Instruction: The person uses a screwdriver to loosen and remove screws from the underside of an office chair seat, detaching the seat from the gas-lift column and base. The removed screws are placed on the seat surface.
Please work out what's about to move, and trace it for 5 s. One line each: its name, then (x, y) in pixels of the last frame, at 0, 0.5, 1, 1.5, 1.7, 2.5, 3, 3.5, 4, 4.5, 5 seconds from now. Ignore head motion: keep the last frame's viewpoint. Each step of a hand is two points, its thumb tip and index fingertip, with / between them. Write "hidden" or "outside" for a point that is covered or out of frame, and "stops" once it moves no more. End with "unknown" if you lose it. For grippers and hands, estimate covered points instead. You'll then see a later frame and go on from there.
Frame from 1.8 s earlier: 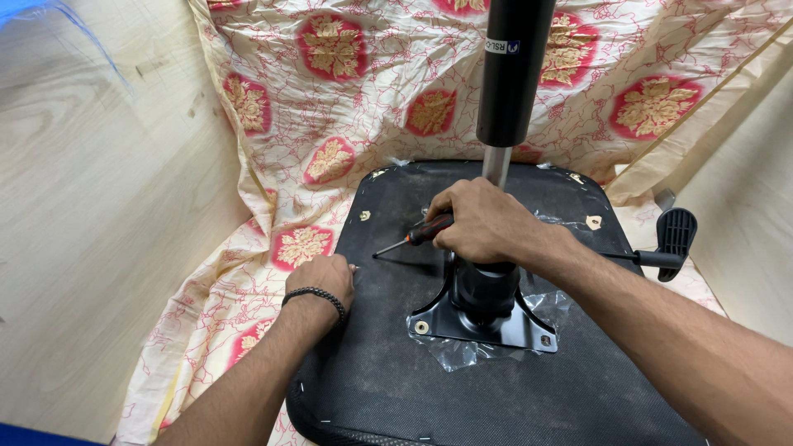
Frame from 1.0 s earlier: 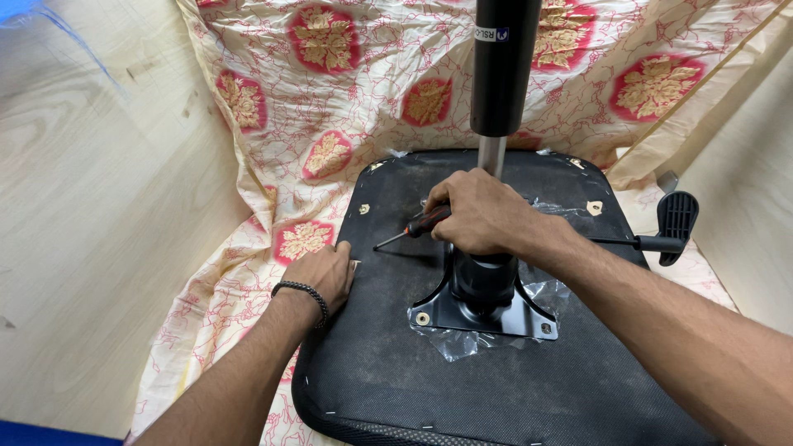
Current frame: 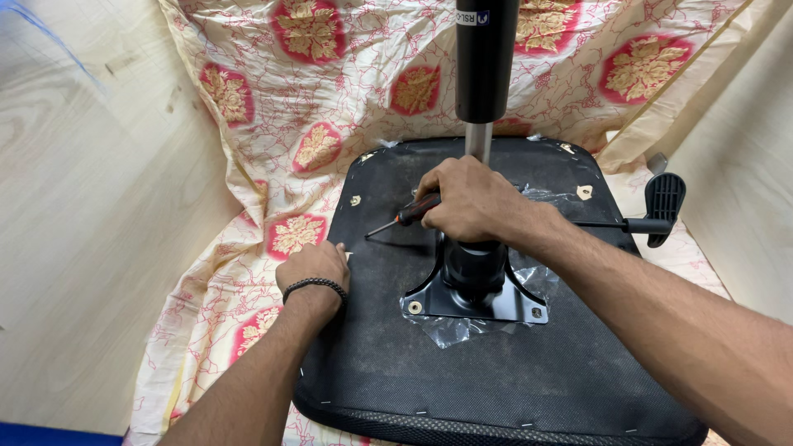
left hand: (343, 247)/(327, 267) (347, 259)/(334, 256) (346, 239)/(322, 247) (346, 254)/(329, 252) (349, 254)/(331, 251) (344, 254)/(324, 257) (349, 262)/(338, 261) (345, 258)/(331, 256) (345, 252)/(325, 249) (348, 256)/(330, 253) (348, 250)/(330, 263)

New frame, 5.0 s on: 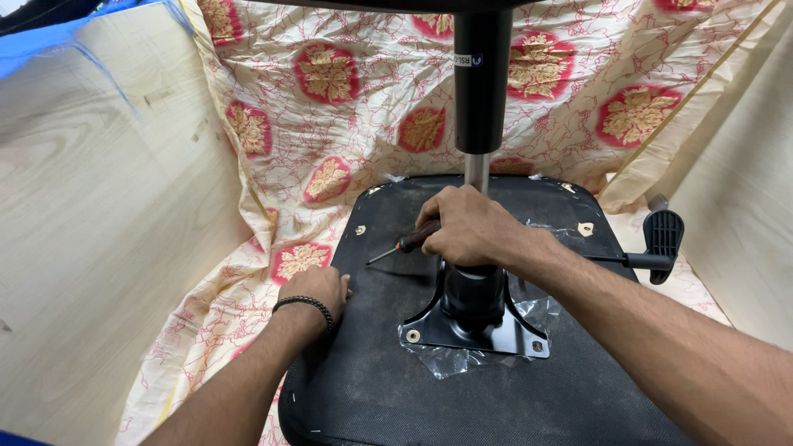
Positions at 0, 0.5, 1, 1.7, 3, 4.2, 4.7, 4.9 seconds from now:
screwdriver with dark red and black handle: (408, 243) (406, 243) (405, 244) (406, 245) (399, 214) stops
left hand: (349, 280)/(331, 292) (346, 281)/(325, 270) (347, 281)/(331, 284) (336, 275)/(326, 289) (341, 281)/(325, 285) (342, 283)/(333, 281) (338, 285)/(330, 282) (341, 289)/(330, 287)
right hand: (432, 251)/(423, 235) (431, 251)/(423, 235) (431, 253)/(424, 236) (431, 253)/(424, 234) (420, 220)/(412, 205) (422, 217)/(416, 211) (418, 212)/(411, 205) (418, 213)/(411, 206)

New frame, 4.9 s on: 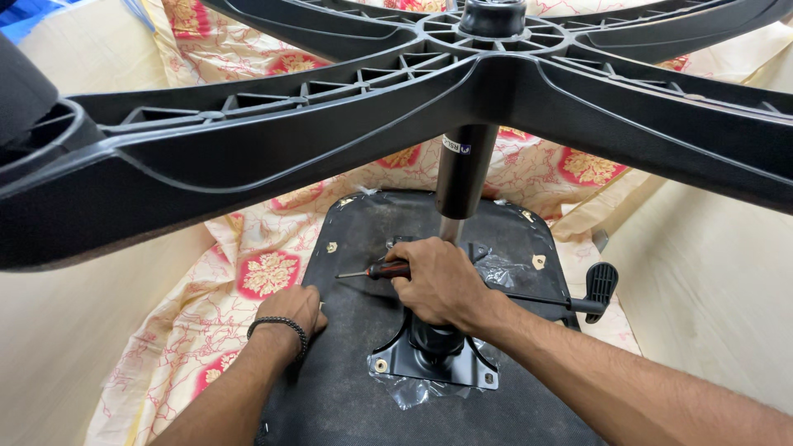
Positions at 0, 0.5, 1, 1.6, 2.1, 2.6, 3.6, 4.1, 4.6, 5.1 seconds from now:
left hand: (316, 315)/(305, 311) (316, 311)/(306, 308) (322, 307)/(311, 309) (311, 304)/(306, 302) (312, 306)/(306, 302) (305, 306)/(305, 298) (316, 314)/(306, 311) (313, 304)/(303, 304) (301, 300)/(312, 312) (315, 311)/(308, 311)

